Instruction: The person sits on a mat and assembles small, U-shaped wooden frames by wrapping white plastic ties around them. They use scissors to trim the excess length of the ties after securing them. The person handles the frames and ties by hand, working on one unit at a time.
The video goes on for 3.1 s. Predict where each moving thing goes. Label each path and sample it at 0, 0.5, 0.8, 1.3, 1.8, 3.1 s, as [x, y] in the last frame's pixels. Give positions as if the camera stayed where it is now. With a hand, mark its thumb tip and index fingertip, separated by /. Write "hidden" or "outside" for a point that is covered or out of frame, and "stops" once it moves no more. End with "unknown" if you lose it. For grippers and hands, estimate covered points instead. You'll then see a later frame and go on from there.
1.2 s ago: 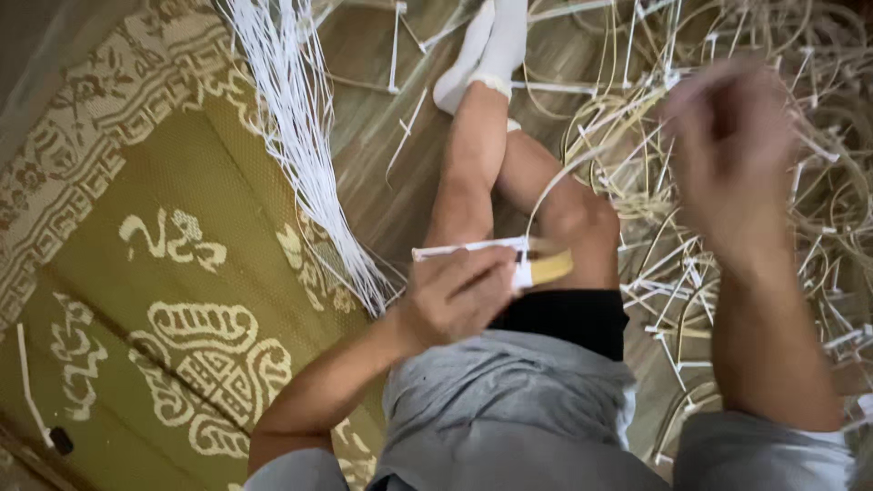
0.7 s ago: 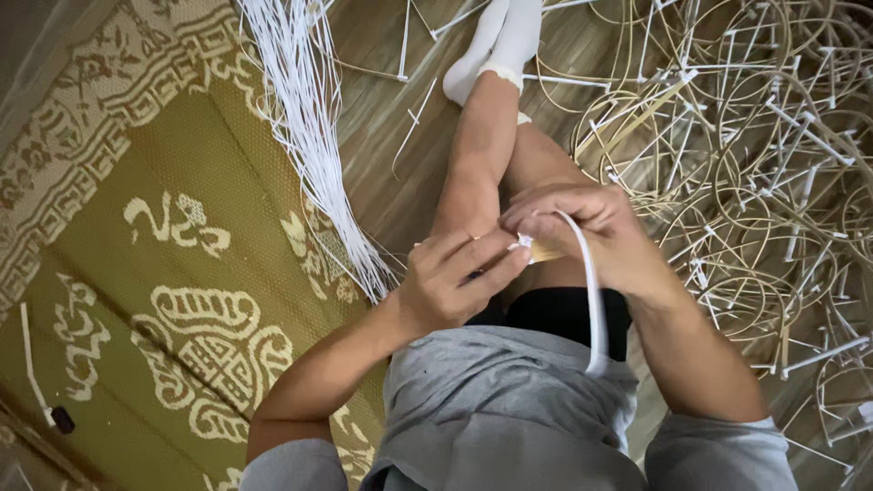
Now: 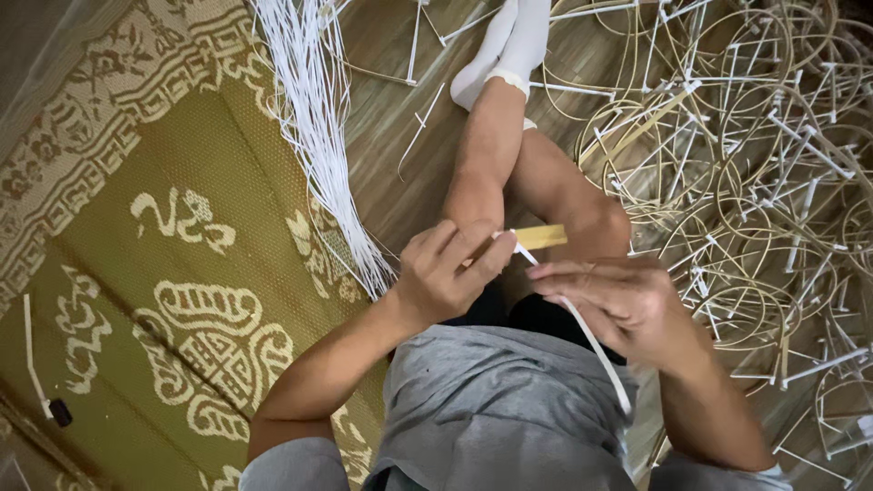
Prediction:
U-shaped wooden frame: [525, 239] [528, 243] [532, 244] [541, 253] [545, 255] [479, 249]
white plastic tie: [584, 327] [546, 311] [514, 317] [529, 225] [605, 179] [508, 295]
left hand: [497, 256]/[512, 232] [505, 256]/[512, 234] [533, 259]/[519, 230] [535, 268]/[525, 236] [545, 273]/[538, 233] [491, 362]/[505, 339]
right hand: [558, 299]/[546, 288] [526, 282]/[520, 267] [531, 290]/[525, 276] [558, 223]/[544, 199] [569, 235]/[581, 194] [534, 259]/[524, 240]

